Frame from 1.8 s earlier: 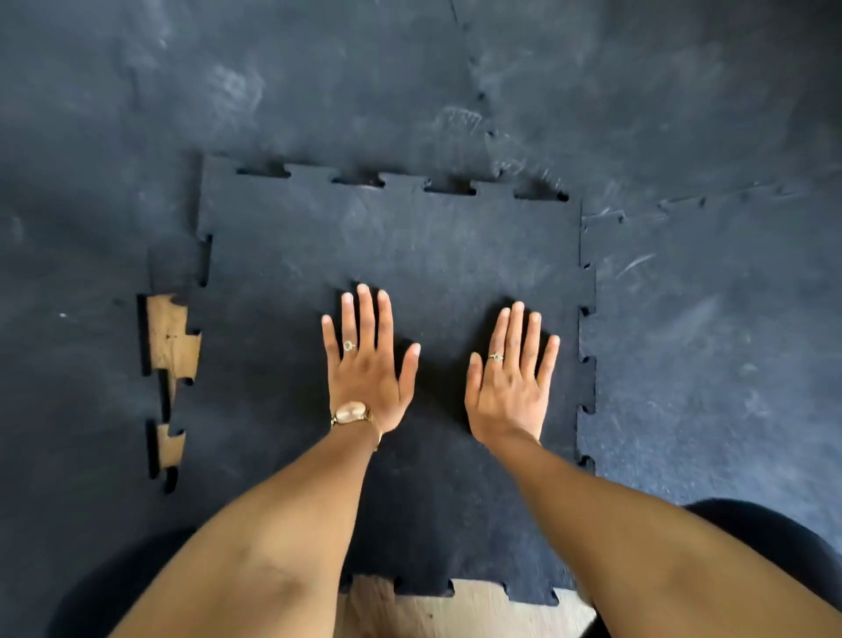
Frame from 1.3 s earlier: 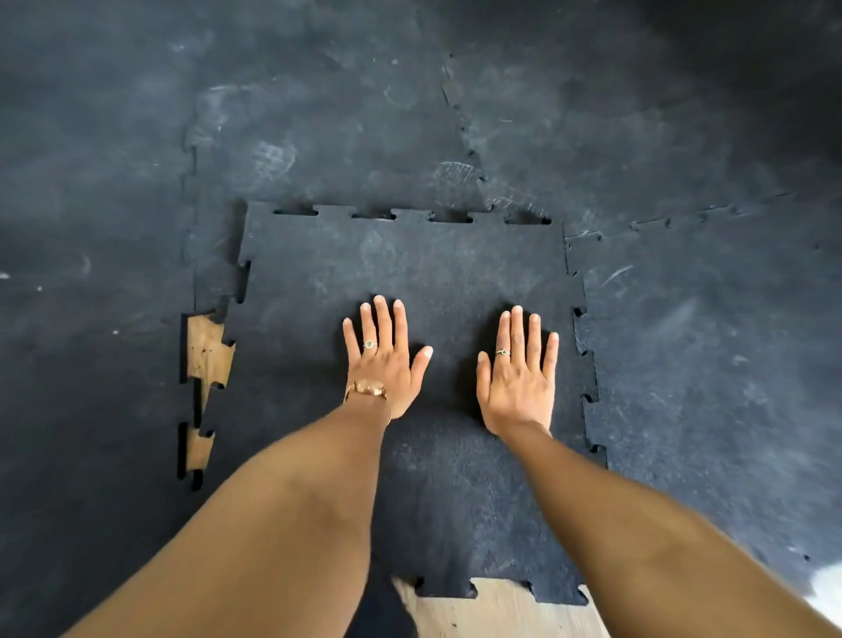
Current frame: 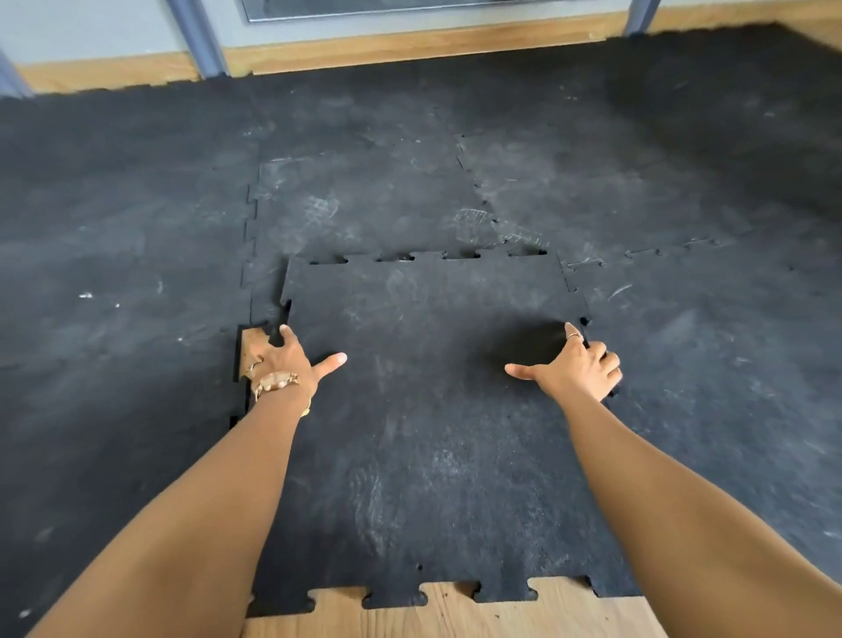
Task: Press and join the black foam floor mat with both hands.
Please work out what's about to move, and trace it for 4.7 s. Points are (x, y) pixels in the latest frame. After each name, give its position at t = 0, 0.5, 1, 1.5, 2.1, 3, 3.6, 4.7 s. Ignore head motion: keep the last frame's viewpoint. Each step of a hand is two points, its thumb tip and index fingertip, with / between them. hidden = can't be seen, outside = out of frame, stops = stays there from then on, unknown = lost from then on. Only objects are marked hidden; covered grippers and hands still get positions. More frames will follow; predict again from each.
black interlocking foam floor mat tile: (428, 399) (412, 438) (418, 457) (409, 449) (396, 445) (395, 431) (399, 448) (431, 454)
left hand: (342, 357)/(281, 329) (305, 413)/(238, 386) (307, 438)/(238, 403) (396, 352)/(357, 323) (443, 344)/(409, 293) (443, 341)/(401, 311) (441, 339)/(400, 311) (517, 413)/(476, 382)
right hand: (509, 367)/(573, 329) (500, 388)/(545, 346) (517, 406)/(561, 367) (511, 404)/(556, 365) (482, 415)/(555, 362) (501, 369)/(553, 330) (513, 379)/(550, 335) (631, 418)/(659, 381)

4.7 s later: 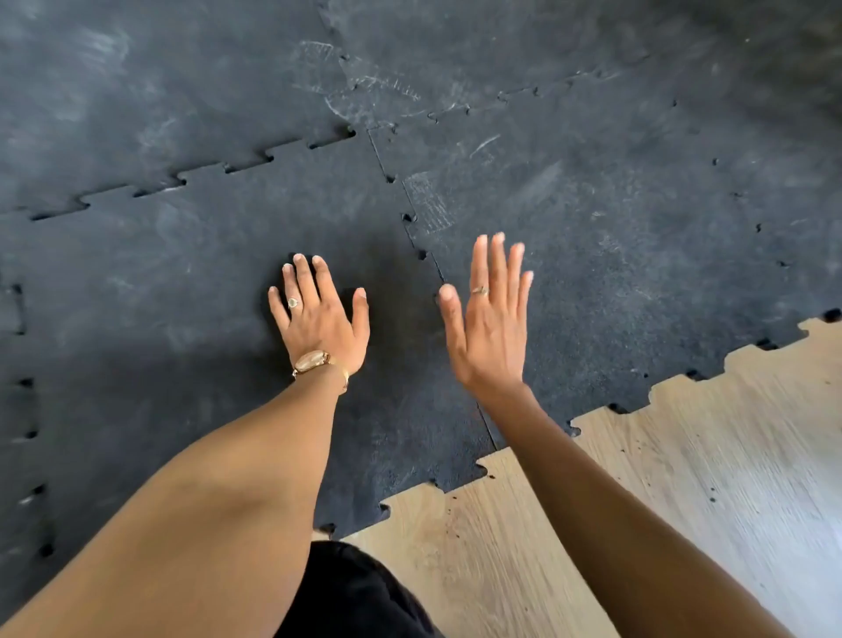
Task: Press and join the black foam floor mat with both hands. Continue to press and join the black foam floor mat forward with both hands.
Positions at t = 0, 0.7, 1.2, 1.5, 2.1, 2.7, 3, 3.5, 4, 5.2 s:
black interlocking foam floor mat tile: (230, 349) (241, 350) (235, 350) (240, 356) (234, 342) (234, 332) (241, 336) (239, 336) (236, 335) (216, 322)
left hand: (355, 294)/(313, 265) (335, 268)/(308, 264) (301, 243)/(254, 211) (285, 210)/(260, 209) (287, 203)/(248, 168) (289, 205)/(250, 170) (289, 206)/(251, 170) (288, 205)/(250, 171) (289, 205)/(251, 171) (271, 213)/(242, 173)
right hand: (449, 287)/(486, 244) (404, 284)/(430, 240) (372, 200)/(412, 150) (369, 220)/(405, 182) (349, 151)/(374, 109) (305, 67)/(334, 25) (308, 97)/(341, 63) (349, 139)/(371, 132) (352, 129)/(374, 127) (259, 50)/(291, 5)

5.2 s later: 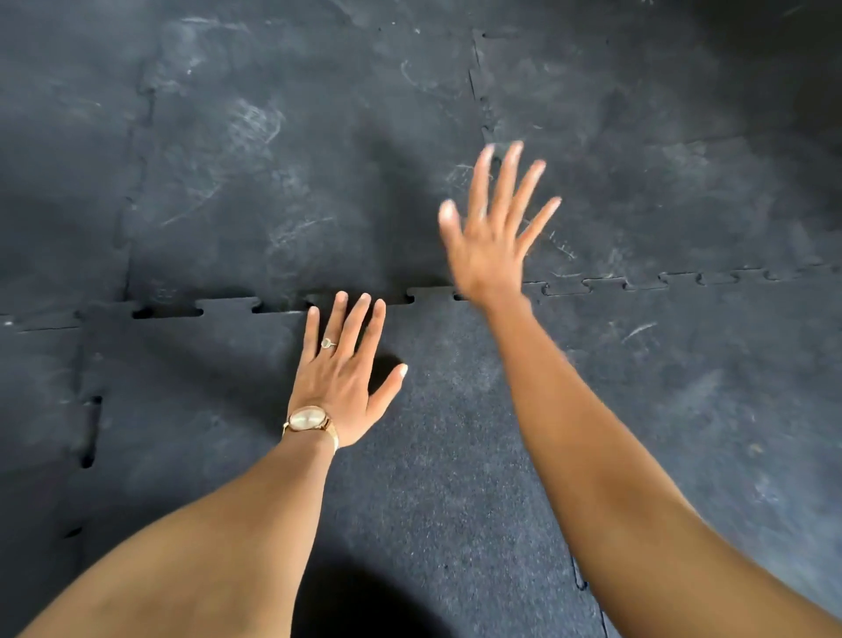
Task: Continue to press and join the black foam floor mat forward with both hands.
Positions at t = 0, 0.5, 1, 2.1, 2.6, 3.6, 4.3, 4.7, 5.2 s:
black interlocking foam floor mat tile: (313, 500) (332, 501) (332, 493) (330, 497) (338, 495) (324, 497) (304, 507) (339, 490) (328, 493)
left hand: (397, 364)/(374, 305) (307, 369)/(259, 315) (289, 371)/(233, 320) (292, 371)/(236, 318) (289, 372)/(235, 319) (195, 392)/(140, 350) (68, 416)/(10, 393) (18, 453)/outside (33, 450)/outside
right hand: (443, 198)/(487, 155) (437, 240)/(465, 213) (343, 248)/(400, 205) (347, 156)/(397, 128) (271, 200)/(320, 147) (136, 229)/(165, 173) outside/(29, 112) (15, 296)/(46, 234) (20, 320)/(61, 252)

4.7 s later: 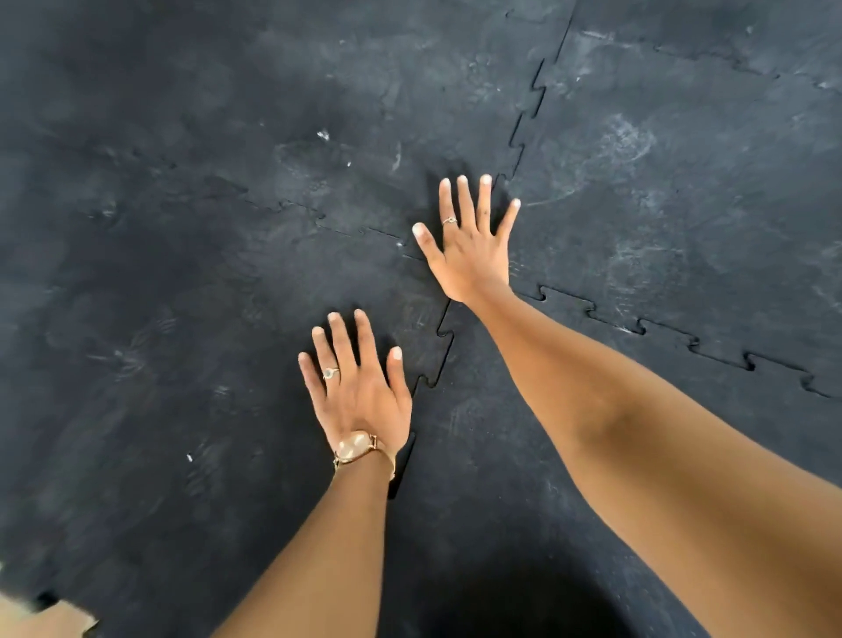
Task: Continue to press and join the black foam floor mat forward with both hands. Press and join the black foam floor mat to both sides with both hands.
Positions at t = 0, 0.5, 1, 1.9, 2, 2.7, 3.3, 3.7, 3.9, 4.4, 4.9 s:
black interlocking foam floor mat tile: (618, 520) (628, 521) (632, 526) (625, 563) (630, 573) (609, 580) (615, 543) (627, 594) (628, 587) (624, 590) (622, 569)
left hand: (389, 350)/(355, 315) (391, 351)/(352, 317) (391, 352)/(349, 316) (286, 411)/(234, 374) (283, 411)/(231, 375) (282, 411)/(229, 374) (284, 410)/(233, 373) (259, 474)/(218, 428) (248, 503)/(201, 456) stops
right hand: (419, 226)/(448, 185) (420, 247)/(463, 203) (502, 241)/(564, 210) (374, 396)/(435, 350) (375, 395)/(430, 348) (347, 443)/(420, 394) (321, 564)/(401, 511) (319, 565)/(397, 506) (322, 567)/(396, 506) outside/(347, 552) (355, 472)/(406, 415)

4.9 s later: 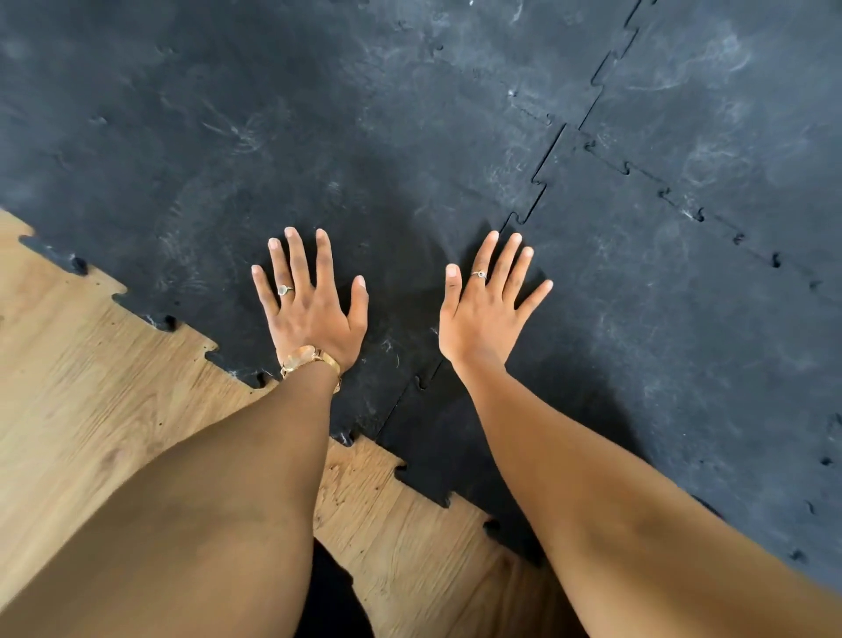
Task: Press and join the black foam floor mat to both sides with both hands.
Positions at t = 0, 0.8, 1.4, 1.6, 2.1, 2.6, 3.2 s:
left hand: (356, 281)/(316, 235) (446, 174)/(425, 125) (449, 172)/(425, 125) (445, 174)/(424, 126) (445, 176)/(421, 131) (541, 308)/(524, 256) (539, 307)/(522, 256)
right hand: (458, 268)/(500, 239) (469, 269)/(504, 240) (518, 166)/(568, 153) (532, 148)/(573, 141) (547, 259)/(587, 234) (564, 367)/(605, 350) (567, 365)/(613, 346)

